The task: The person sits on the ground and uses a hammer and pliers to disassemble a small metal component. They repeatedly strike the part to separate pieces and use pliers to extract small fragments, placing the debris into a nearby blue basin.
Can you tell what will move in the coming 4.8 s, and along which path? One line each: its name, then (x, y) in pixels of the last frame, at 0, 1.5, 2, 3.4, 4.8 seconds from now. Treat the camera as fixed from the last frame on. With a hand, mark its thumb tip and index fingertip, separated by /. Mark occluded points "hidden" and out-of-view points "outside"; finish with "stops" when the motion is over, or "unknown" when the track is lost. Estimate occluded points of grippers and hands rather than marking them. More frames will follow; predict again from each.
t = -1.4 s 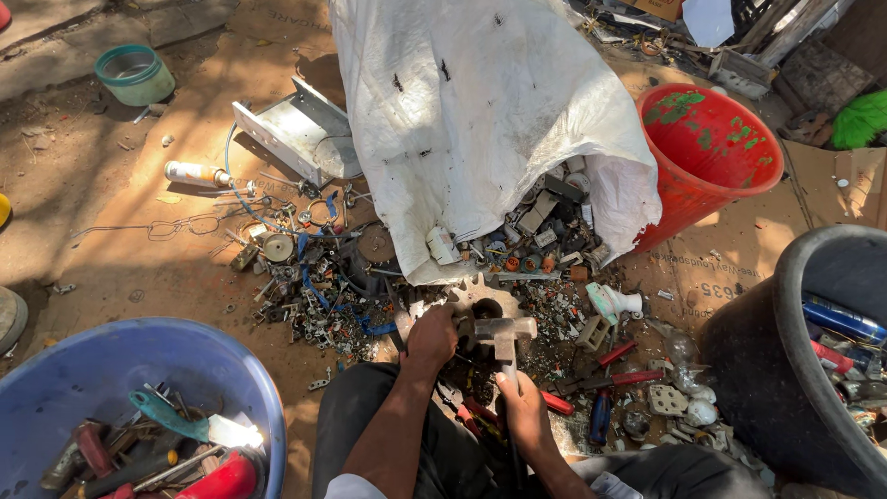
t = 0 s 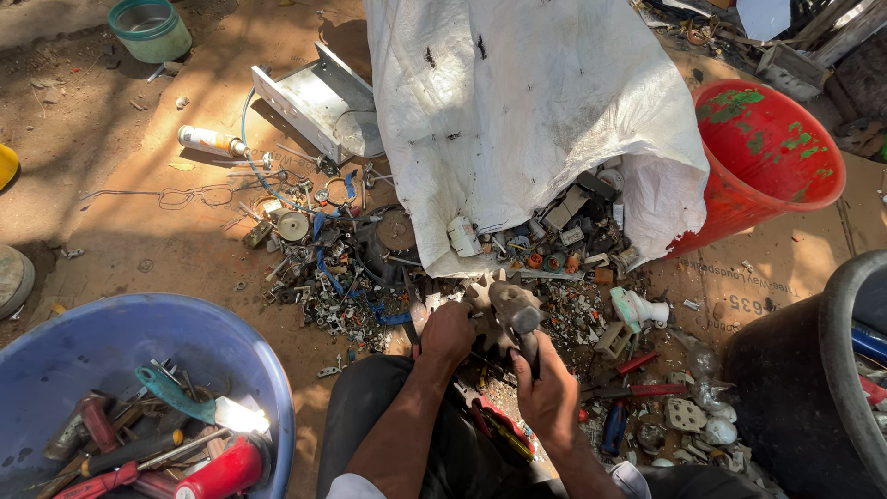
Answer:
metal hammer with dark handle: (525, 337) (530, 396) (530, 396) (530, 396) (541, 350)
small dark metal component: (467, 308) (511, 356) (515, 387) (471, 323) (465, 316)
left hand: (472, 320)/(470, 313) (509, 358)/(506, 351) (513, 394)/(513, 390) (475, 339)/(474, 324) (465, 335)/(466, 316)
right hand: (519, 351)/(533, 328) (525, 376)/(535, 359) (537, 396)/(536, 379) outside (528, 368)/(536, 373)

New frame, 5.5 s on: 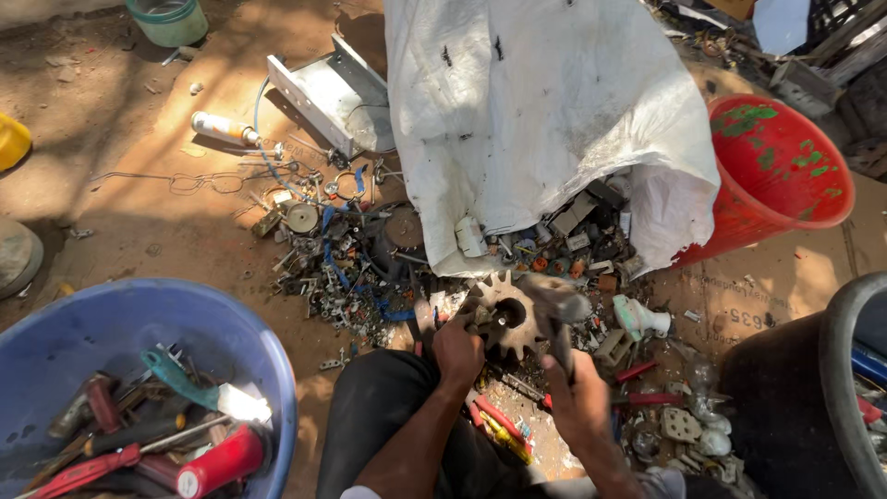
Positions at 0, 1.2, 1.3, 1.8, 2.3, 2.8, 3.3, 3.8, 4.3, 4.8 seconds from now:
metal hammer with dark handle: (559, 333) (558, 355) (599, 346) (535, 369) (518, 357) (528, 397) (536, 423) stops
small dark metal component: (468, 315) (472, 320) (476, 327) (475, 331) (472, 328) (500, 334) (531, 394) (536, 412) (525, 421) (498, 366)
left hand: (473, 338)/(473, 322) (476, 347)/(475, 330) (475, 346)/(473, 334) (473, 352)/(468, 338) (475, 344)/(471, 333) (495, 345)/(496, 329) (534, 394)/(533, 389) (534, 402)/(539, 408) (513, 395)/(521, 405) (496, 367)/(504, 371)
right hand: (558, 379)/(565, 376) (553, 382)/(557, 388) (592, 386)/(590, 388) (526, 390)/(536, 397) (548, 382)/(552, 382) (521, 403)/(528, 409) (547, 397)/(542, 391) (534, 420)/(533, 405) (532, 437)/(537, 411) (548, 392)/(556, 384)

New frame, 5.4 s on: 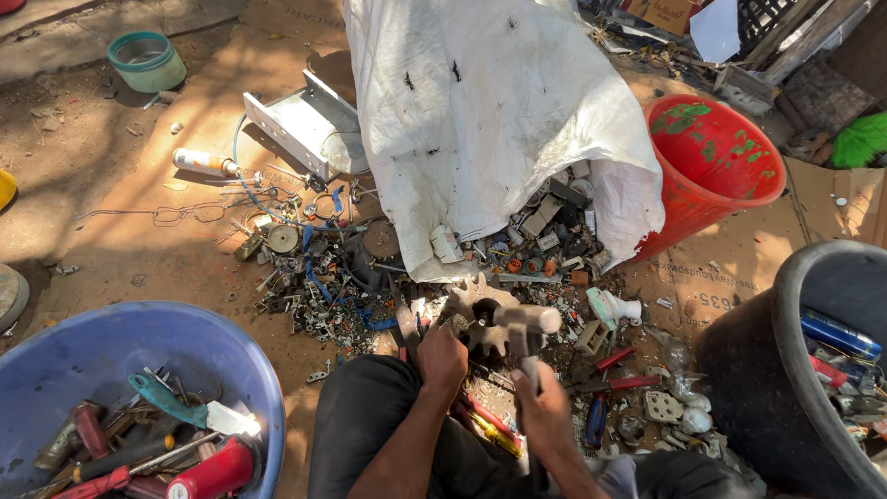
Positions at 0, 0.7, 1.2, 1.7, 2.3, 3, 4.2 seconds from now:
metal hammer with dark handle: (528, 358) (573, 342) (500, 340) (491, 338) (567, 368) (507, 387) (513, 402)
small dark metal component: (455, 324) (452, 326) (453, 319) (450, 316) (452, 315) (455, 318) (559, 393)
left hand: (453, 340)/(451, 340) (452, 341)/(450, 329) (456, 342)/(454, 341) (452, 344)/(448, 325) (450, 342)/(447, 331) (463, 334)/(464, 320) (403, 306)/(401, 296)
right hand: (518, 378)/(520, 379) (556, 363)/(551, 366) (502, 378)/(514, 381) (493, 363)/(514, 366) (508, 356)/(523, 355) (493, 397)/(499, 406) (546, 398)/(543, 388)

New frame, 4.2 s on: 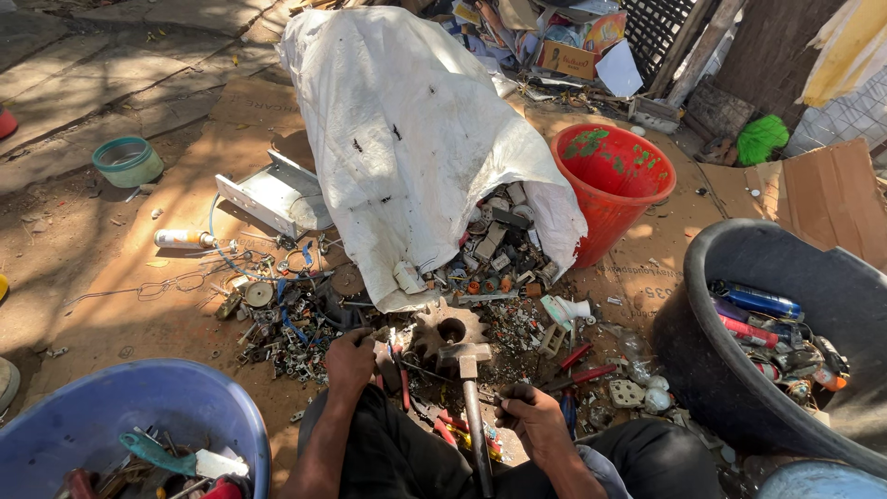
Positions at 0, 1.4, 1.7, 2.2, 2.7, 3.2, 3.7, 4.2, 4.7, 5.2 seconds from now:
small dark metal component: (518, 394) (504, 393) (516, 377) (482, 396) (477, 400) (474, 404) (471, 417) (402, 371) (349, 357) (347, 354)
left hand: (368, 337)/(367, 329) (540, 232)/(532, 213) (488, 339)/(490, 339) (474, 388)/(482, 389) (473, 399)/(470, 408) (465, 397)/(468, 411) (466, 396)/(471, 409) (404, 368)/(404, 364) (356, 350)/(351, 346) (356, 348)/(350, 345)
right hand: (507, 400)/(504, 393) (493, 396)/(490, 393) (502, 386)/(499, 381) (491, 398)/(489, 384) (485, 404)/(480, 401) (481, 407)/(476, 398) (504, 405)/(500, 394) (463, 378)/(460, 380) (359, 312)/(361, 309) (363, 312)/(364, 312)

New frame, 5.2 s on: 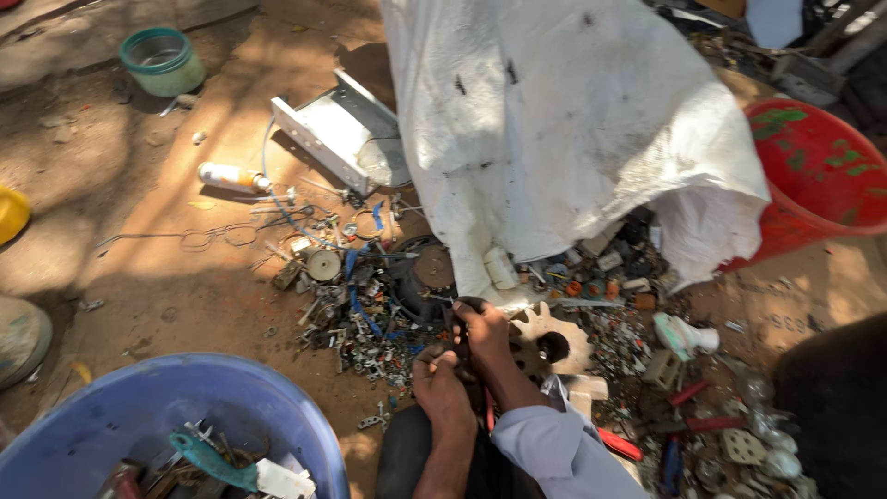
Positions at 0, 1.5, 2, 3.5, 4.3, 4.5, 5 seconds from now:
metal hammer with dark handle: (583, 409) (583, 409) (583, 409) (570, 422) (547, 374) (556, 376) (559, 380)
small dark metal component: (438, 359) (480, 350) hidden hidden hidden hidden hidden
small dark metal component: hidden hidden (386, 310) (506, 359) stops
left hand: (449, 354)/(441, 347) (476, 351)/(483, 335) (379, 308)/(388, 297) (509, 367)/(504, 357) (507, 373)/(500, 364) (510, 369)/(502, 366) (511, 372)/(505, 371)
right hand: (459, 308)/(457, 306) outside/(674, 490) (629, 469)/(627, 449) (575, 421)/(570, 441) (549, 398)/(560, 402) (553, 392)/(560, 401) (570, 396)/(580, 395)

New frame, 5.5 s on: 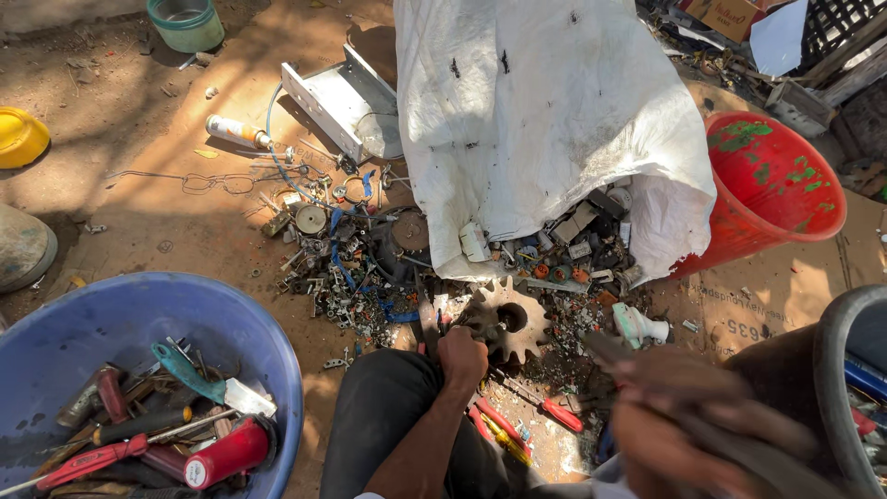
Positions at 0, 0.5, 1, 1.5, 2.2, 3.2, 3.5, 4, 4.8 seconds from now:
metal hammer with dark handle: (721, 437) (748, 358) (551, 332) (523, 353) (539, 389) (554, 423) stops
small dark metal component: (478, 327) (476, 322) (477, 325) (474, 330) (481, 336) (489, 314) (495, 307) (555, 396) (553, 394)
left hand: (479, 342)/(472, 345) (478, 336)/(472, 340) (478, 334)/(477, 331) (481, 330)/(473, 334) (472, 324)/(474, 322) (493, 331)/(495, 314) (503, 330)/(502, 317) (560, 397)/(558, 390) (550, 394)/(547, 378)
right hand: (691, 445)/(639, 379) (651, 376)/(623, 351) (548, 351)/(548, 364) (517, 360)/(529, 368) (527, 388)/(527, 408) (568, 422)/(566, 402) (715, 329)/(717, 315) (570, 407)/(566, 396) (563, 404)/(557, 402)

